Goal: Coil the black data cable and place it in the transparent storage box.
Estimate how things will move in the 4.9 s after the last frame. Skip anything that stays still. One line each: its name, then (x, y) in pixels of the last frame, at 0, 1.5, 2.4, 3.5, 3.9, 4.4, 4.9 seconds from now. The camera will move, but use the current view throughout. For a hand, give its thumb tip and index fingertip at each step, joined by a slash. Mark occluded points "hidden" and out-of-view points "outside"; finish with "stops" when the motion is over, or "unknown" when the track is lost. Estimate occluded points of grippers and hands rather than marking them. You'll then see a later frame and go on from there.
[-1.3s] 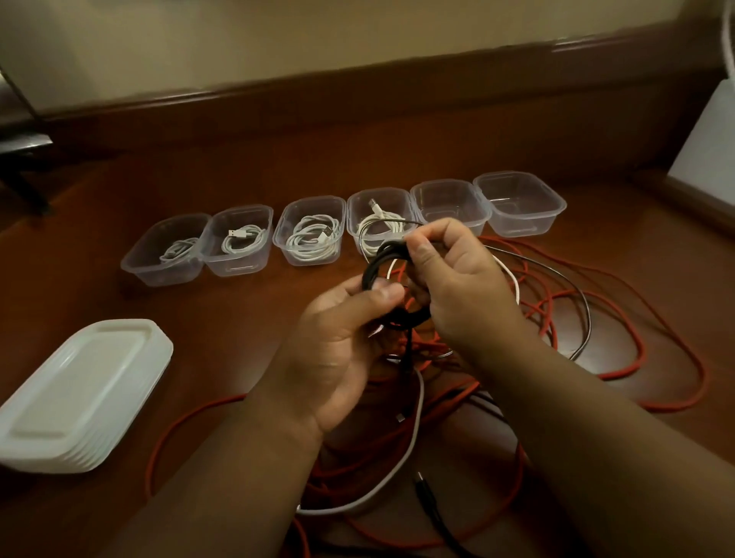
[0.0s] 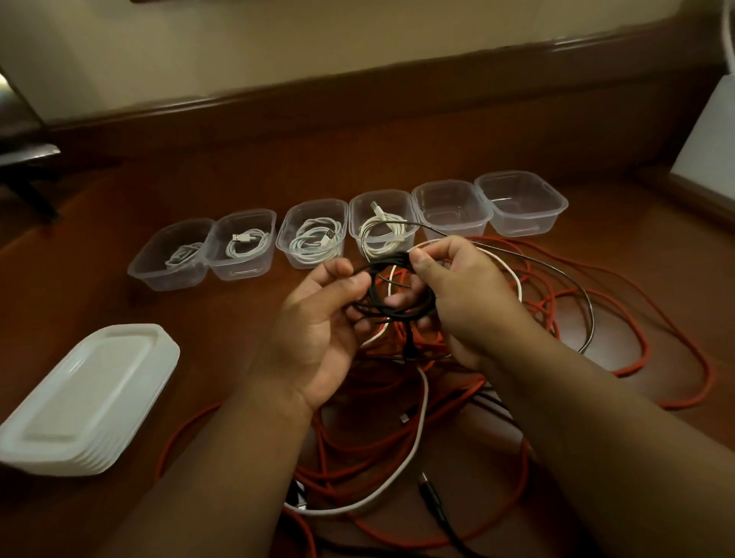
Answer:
black data cable: (396, 286) (386, 255) (382, 269) (406, 254) (377, 260) (374, 266) (376, 271)
left hand: (370, 284)/(356, 270) (363, 272)/(382, 265) (370, 300)/(373, 257) (364, 285)/(370, 278) (368, 277)/(359, 273) (369, 286)/(359, 279) (367, 281)/(359, 272)
right hand: (413, 248)/(412, 250) (411, 242)/(413, 237) (406, 253)/(399, 262) (434, 246)/(418, 251) (401, 263)/(387, 261) (399, 268)/(384, 263) (402, 273)/(383, 277)

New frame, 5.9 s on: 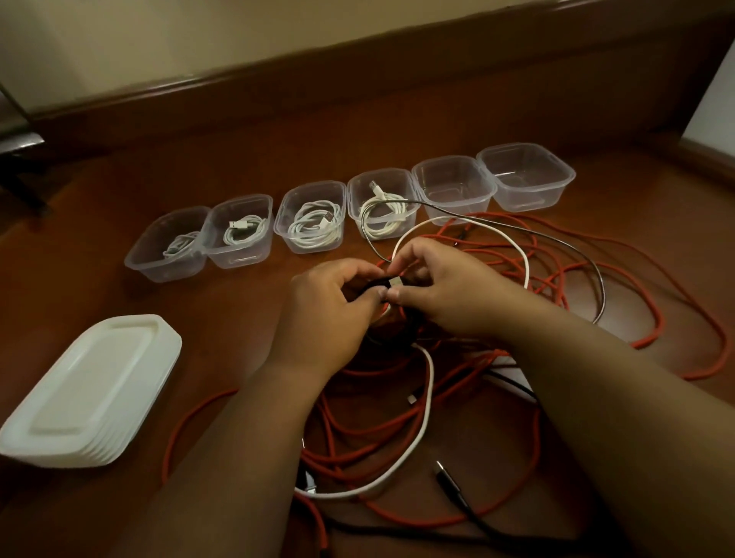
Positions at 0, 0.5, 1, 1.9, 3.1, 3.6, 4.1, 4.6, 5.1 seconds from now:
black data cable: (388, 305) (386, 310) (397, 310) (393, 311) (230, 292) (157, 232) (176, 248) (155, 257) (155, 257)
black data cable: (471, 537) (471, 537) (471, 537) (471, 537) (471, 537) (471, 537) (471, 537) (419, 531) (371, 537)
left hand: (383, 286)/(389, 272) (376, 283)/(378, 283) (363, 272)/(379, 279) (350, 257)/(363, 271) (200, 277)/(206, 245) (125, 227)/(121, 207) (150, 236)/(157, 228) (298, 370)/(288, 376) (235, 288)/(241, 301)
right hand: (383, 293)/(385, 274) (378, 302)/(387, 278) (386, 297)/(395, 272) (372, 263)/(361, 269) (218, 252)/(223, 240) (267, 318)/(276, 297) (271, 307)/(271, 298) (332, 338)/(333, 331) (388, 441)/(396, 381)

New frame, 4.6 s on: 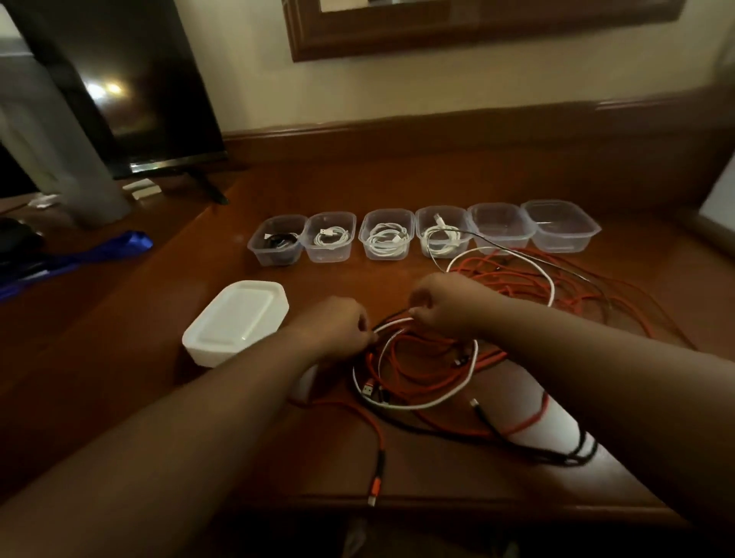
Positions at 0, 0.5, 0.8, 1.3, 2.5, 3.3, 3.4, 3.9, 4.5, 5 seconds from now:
black data cable: (459, 436) (440, 405) (443, 407) (545, 321) (611, 215) (646, 290) (642, 300) (631, 247) outside outside
left hand: (377, 332)/(368, 337) (357, 263)/(358, 273) (353, 273)/(354, 282) (359, 235)/(375, 230) (515, 78)/(546, 112) (577, 376)/(569, 360) (558, 347)/(561, 362) (523, 247)/(526, 286) (675, 400)/(672, 399) (568, 304)/(597, 392)
right hand: (409, 310)/(408, 308) (448, 369)/(453, 341) (486, 454)/(474, 403) (518, 244)/(508, 261) (585, 262)/(572, 283) (706, 222)/(730, 208) (710, 231)/(731, 216) (700, 215)/(670, 240) (648, 333)/(656, 368) (602, 212)/(604, 261)

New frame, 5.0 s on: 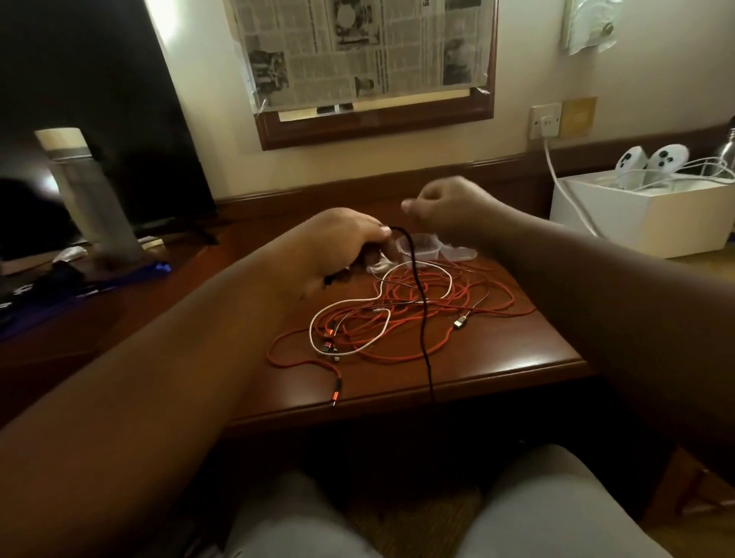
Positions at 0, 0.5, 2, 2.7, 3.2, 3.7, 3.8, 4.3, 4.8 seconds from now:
black data cable: (418, 282) (405, 287) (388, 218) (389, 208) (384, 218) (390, 237) (388, 216) (407, 207) (395, 250)
left hand: (386, 229)/(396, 255) (368, 203)/(392, 208) (388, 249)/(398, 250) (379, 243)/(398, 247) (377, 231)/(380, 237) (382, 222)/(379, 233) (375, 216)/(378, 223) (393, 240)/(397, 237) (394, 239)/(400, 245)
right hand: (402, 201)/(410, 221) (353, 231)/(348, 244) (371, 226)/(390, 244) (361, 227)/(393, 243) (423, 149)/(385, 189) (381, 185)/(393, 249) (405, 166)/(402, 224) (377, 203)/(400, 240) (376, 202)/(402, 266)

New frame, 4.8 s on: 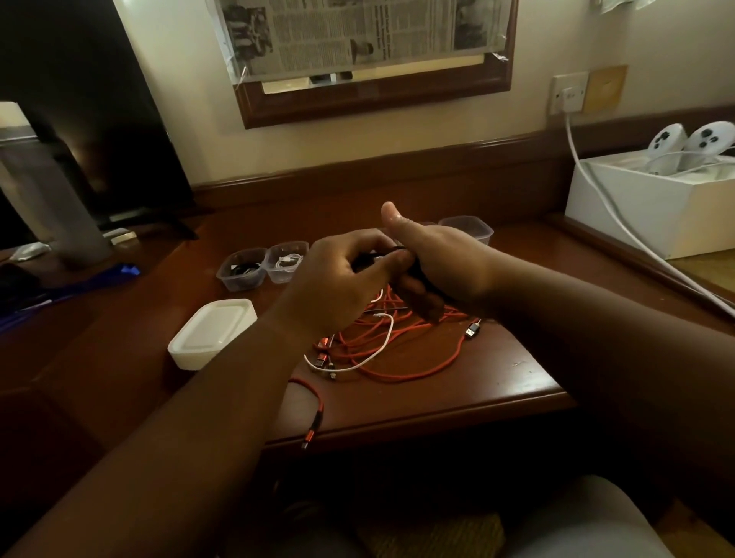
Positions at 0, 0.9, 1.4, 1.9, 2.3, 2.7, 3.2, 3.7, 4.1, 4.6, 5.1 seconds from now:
black data cable: (404, 265) (351, 249) (366, 265) (372, 265) (379, 262) (380, 252) (372, 260) (395, 250) (382, 242) (374, 245) (366, 253)
left hand: (403, 250)/(409, 255) (328, 221)/(346, 232) (354, 246)/(361, 264) (364, 248)/(367, 270) (350, 250)/(354, 246) (369, 253)/(373, 250) (382, 275)/(384, 266) (370, 269)/(379, 270) (360, 249)/(365, 248) (354, 252)/(360, 248) (360, 256)/(359, 245)
right hand: (380, 203)/(414, 288) (353, 218)/(336, 230) (374, 246)/(368, 250) (378, 246)/(378, 249) (382, 242)/(383, 245) (388, 233)/(387, 235) (371, 247)/(375, 243) (407, 229)/(403, 232) (397, 227)/(377, 230) (388, 231)/(372, 237) (377, 250)/(374, 244)

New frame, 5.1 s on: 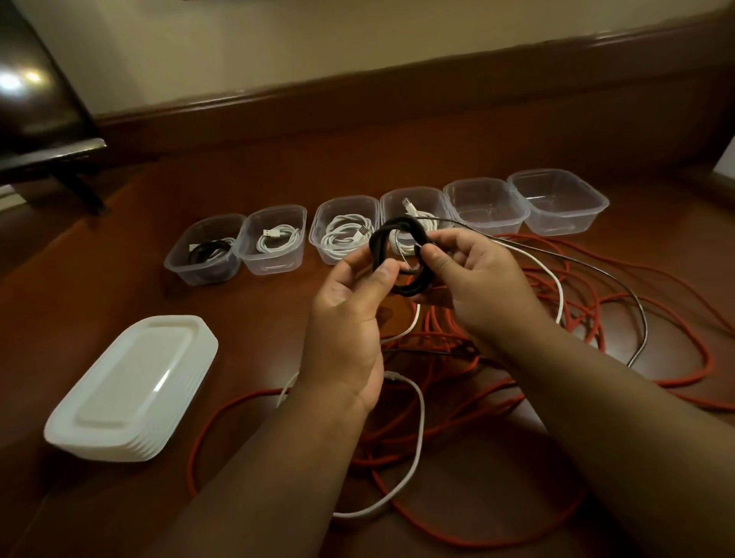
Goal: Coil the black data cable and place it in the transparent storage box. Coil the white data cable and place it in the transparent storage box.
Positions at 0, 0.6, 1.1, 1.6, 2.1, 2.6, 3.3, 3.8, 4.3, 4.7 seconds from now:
black data cable: (402, 255) (396, 271) (412, 240) (400, 257) (404, 261) (406, 289) (389, 276) (373, 282) (254, 227) (274, 240)
left hand: (392, 264)/(390, 243) (392, 313)/(409, 261) (402, 270)/(397, 247) (404, 287)/(395, 269) (413, 281)/(383, 239) (400, 286)/(410, 252) (372, 265)/(373, 246) (360, 259)/(362, 252) (234, 223)/(236, 217) (258, 231)/(258, 237)
right hand: (424, 248)/(418, 234) (418, 255)/(410, 242) (436, 238)/(425, 244) (424, 253)/(411, 254) (410, 263)/(392, 273) (421, 255)/(396, 255) (396, 235)/(368, 234) (380, 253)/(374, 246) (344, 341)/(345, 315) (341, 344)/(337, 312)

